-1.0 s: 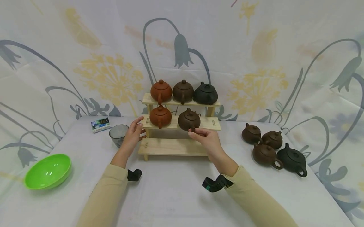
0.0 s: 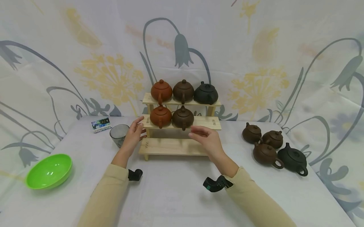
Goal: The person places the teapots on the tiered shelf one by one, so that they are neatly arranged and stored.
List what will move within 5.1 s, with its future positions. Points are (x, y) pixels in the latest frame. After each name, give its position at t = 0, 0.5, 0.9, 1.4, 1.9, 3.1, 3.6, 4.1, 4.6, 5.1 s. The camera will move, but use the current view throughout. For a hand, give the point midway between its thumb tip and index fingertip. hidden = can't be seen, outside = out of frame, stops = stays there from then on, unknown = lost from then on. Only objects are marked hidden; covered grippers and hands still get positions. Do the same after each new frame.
wide brown clay teapot: (265, 154) (265, 154) (265, 154) (265, 154) (265, 154) (263, 155) (256, 150) (242, 140) (226, 130) (211, 124)
right hand: (192, 131) (215, 135) (234, 141) (257, 150) (273, 157) (262, 168) (256, 161) (245, 153) (230, 144) (216, 137)

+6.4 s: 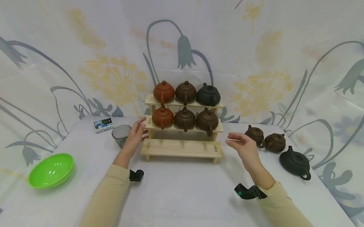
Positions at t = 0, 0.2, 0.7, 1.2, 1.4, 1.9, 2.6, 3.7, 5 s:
round brown clay teapot: (255, 135) (255, 135) (255, 135) (255, 135) (254, 136) (254, 136) (247, 138) (217, 148) (161, 144)
right hand: (228, 137) (237, 139) (253, 144) (262, 145) (262, 145) (256, 145) (250, 146) (220, 161) (162, 157)

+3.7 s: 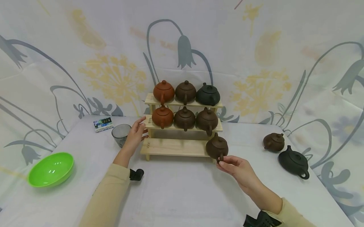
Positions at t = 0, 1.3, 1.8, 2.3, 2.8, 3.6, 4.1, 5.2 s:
round brown clay teapot: (217, 148) (161, 144) stops
right hand: (220, 160) (162, 157) (161, 158) (183, 154) (207, 152) (248, 149) (263, 146) (265, 145)

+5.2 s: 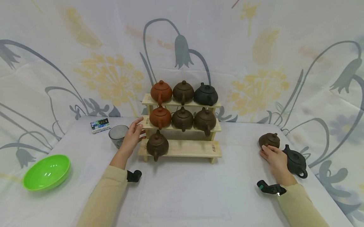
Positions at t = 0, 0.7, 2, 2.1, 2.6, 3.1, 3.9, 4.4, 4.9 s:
small brown clay teapot: (269, 141) (248, 140) (195, 149) (192, 148) (182, 146) stops
right hand: (263, 145) (248, 151) (198, 164) (195, 163) (184, 161) (185, 160) (223, 160) (248, 160) (274, 164)

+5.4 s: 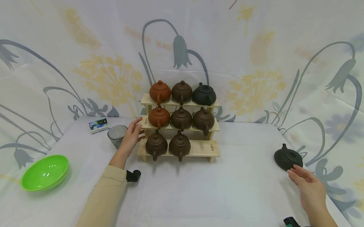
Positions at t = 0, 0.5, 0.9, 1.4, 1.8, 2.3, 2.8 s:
flat dark green teapot: (288, 159) (288, 160) (287, 160) (277, 159) (256, 156) (235, 153) (218, 152)
right hand: (289, 167) (300, 170) (293, 172) (280, 171) (261, 169) (242, 166) (226, 165)

